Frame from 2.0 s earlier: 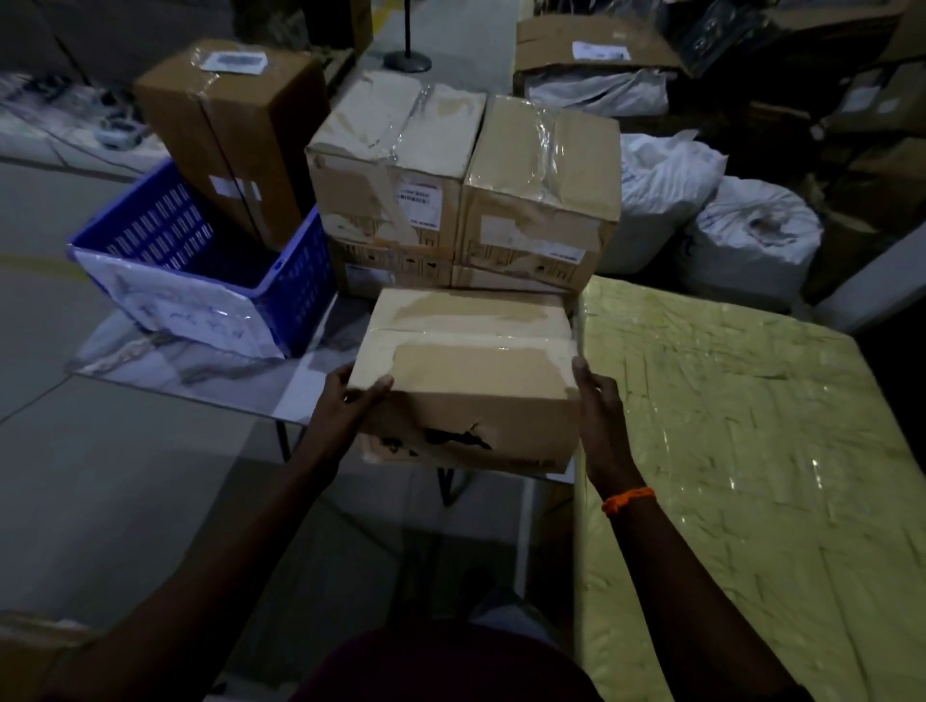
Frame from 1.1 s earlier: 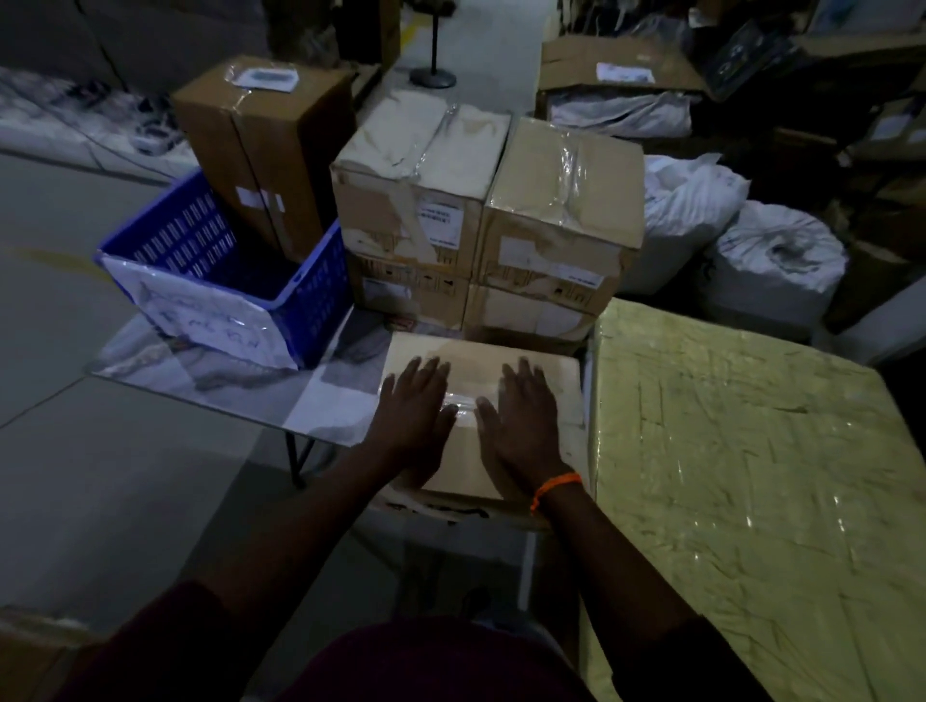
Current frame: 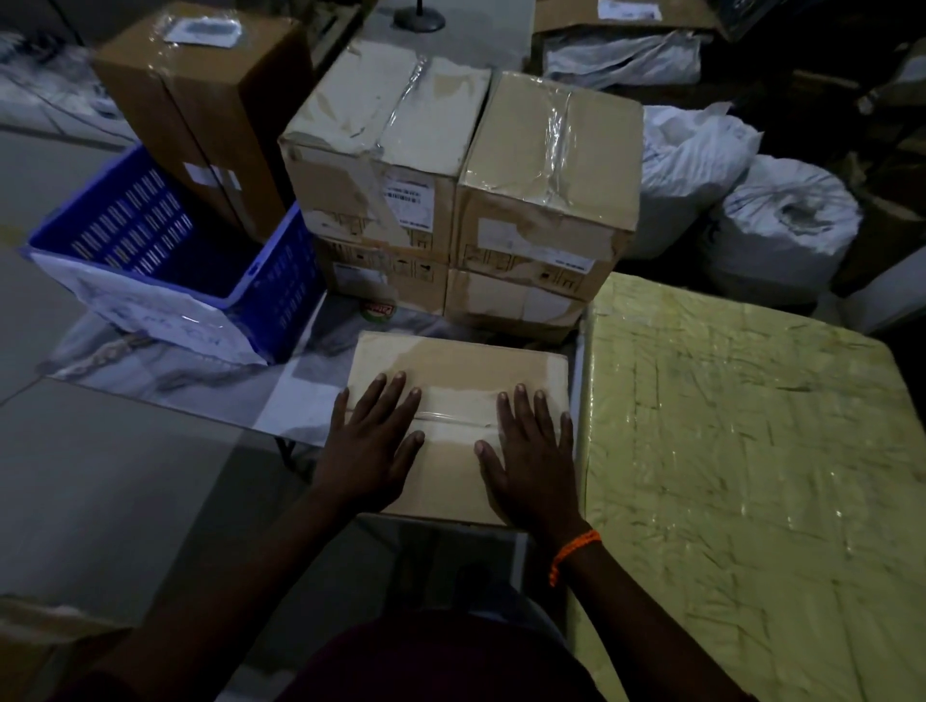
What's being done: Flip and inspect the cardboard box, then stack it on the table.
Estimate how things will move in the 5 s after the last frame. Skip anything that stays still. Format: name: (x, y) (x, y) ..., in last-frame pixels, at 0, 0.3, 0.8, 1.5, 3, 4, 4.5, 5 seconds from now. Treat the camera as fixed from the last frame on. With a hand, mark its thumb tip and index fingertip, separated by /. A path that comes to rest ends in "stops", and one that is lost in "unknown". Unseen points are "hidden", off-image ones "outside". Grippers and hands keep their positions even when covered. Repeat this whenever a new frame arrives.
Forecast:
small taped cardboard box with PICO logo and barcode label: (456, 427) (460, 427) (473, 421) (482, 402) (476, 393) (465, 433) (465, 423) (466, 414)
left hand: (418, 434)/(414, 388) (418, 420)/(371, 363) (387, 361)/(363, 341) (368, 406)/(360, 415) (454, 383)/(429, 325) (379, 442)/(349, 415) (425, 431)/(410, 378) (455, 416)/(451, 373)
right hand: (482, 442)/(506, 394) (517, 410)/(564, 396) (603, 365)/(585, 405) (579, 429)/(595, 421) (516, 367)/(580, 326) (549, 460)/(572, 455) (497, 433)/(529, 396) (469, 411)/(476, 368)

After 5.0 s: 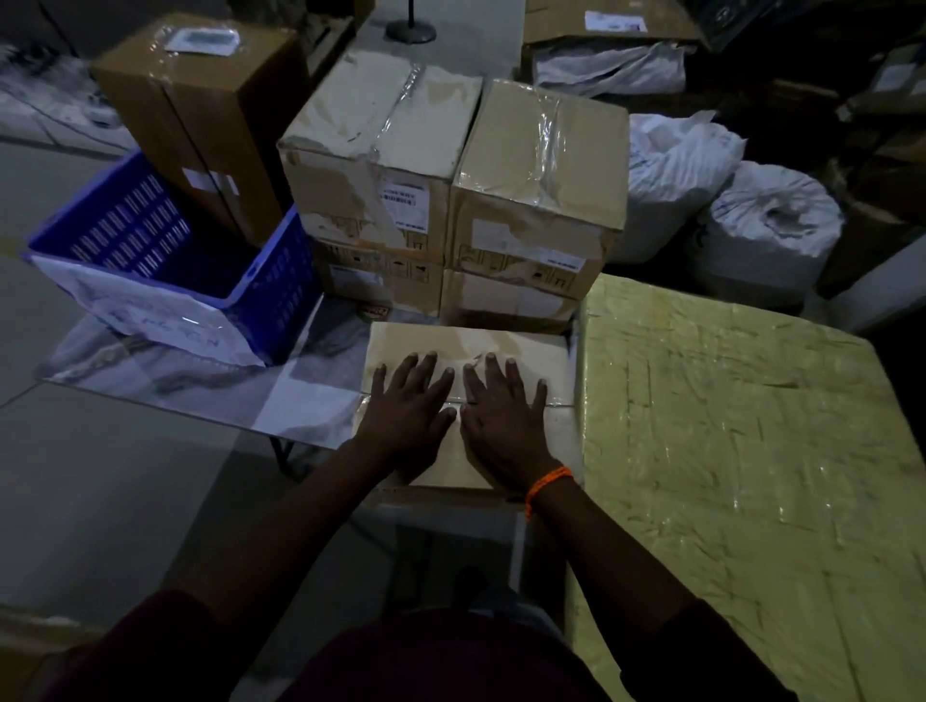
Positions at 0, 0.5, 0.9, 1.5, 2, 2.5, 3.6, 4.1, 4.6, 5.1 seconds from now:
small taped cardboard box with PICO logo and barcode label: (463, 410) (464, 410) (470, 417) (469, 391) (450, 377) (454, 375) (456, 382) (415, 377) (403, 456) (416, 456)
left hand: (452, 410)/(447, 370) (435, 433)/(420, 379) (438, 443)/(420, 387) (431, 451)/(393, 382) (395, 417)/(400, 358) (435, 351)/(423, 312) (439, 378)/(407, 300) (355, 409)/(299, 341) (281, 413)/(299, 401) (358, 474)/(354, 468)
right hand: (465, 406)/(471, 365) (486, 433)/(504, 384) (524, 422)/(559, 413) (498, 401)/(542, 317) (481, 441)/(431, 375) (456, 339)/(472, 310) (495, 352)/(540, 300) (478, 414)/(509, 363) (527, 404)/(499, 407) (480, 478)/(482, 463)

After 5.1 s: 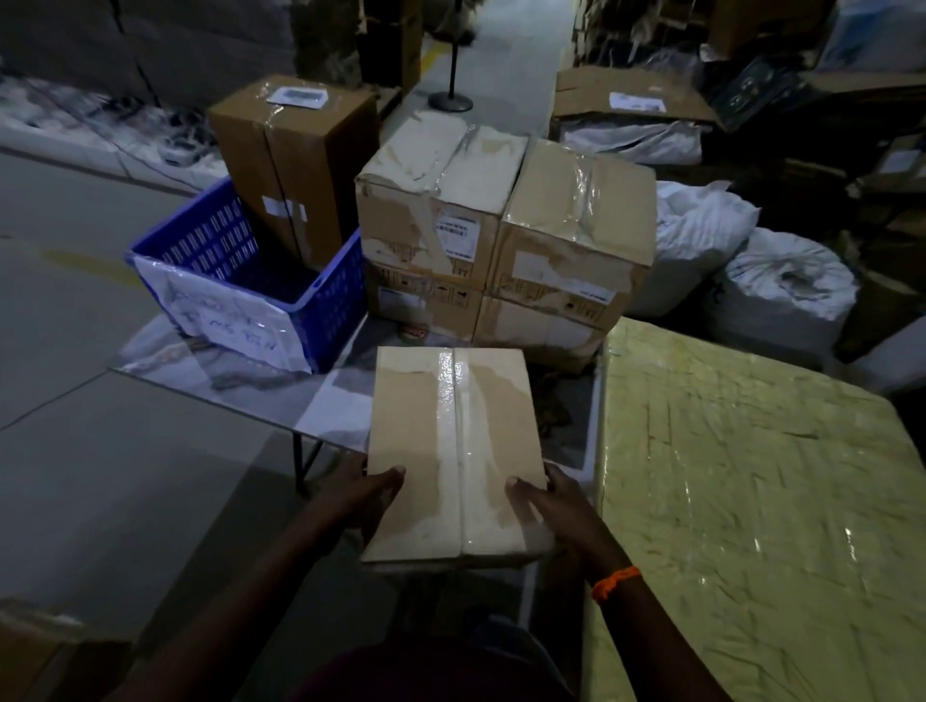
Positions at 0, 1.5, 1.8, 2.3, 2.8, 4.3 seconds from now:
small taped cardboard box with PICO logo and barcode label: (454, 456) (497, 365) (495, 366) (500, 361) (498, 357) (150, 84)
left hand: (402, 466)/(397, 463) (436, 334)/(407, 313) (496, 310)/(490, 294) (482, 331)/(481, 299) (456, 368)/(462, 334) (68, 9)/outside
right hand: (512, 482)/(515, 469) (563, 359)/(596, 350) (501, 312)/(508, 299) (516, 334)/(519, 306) (547, 397)/(556, 351) (204, 100)/(282, 17)

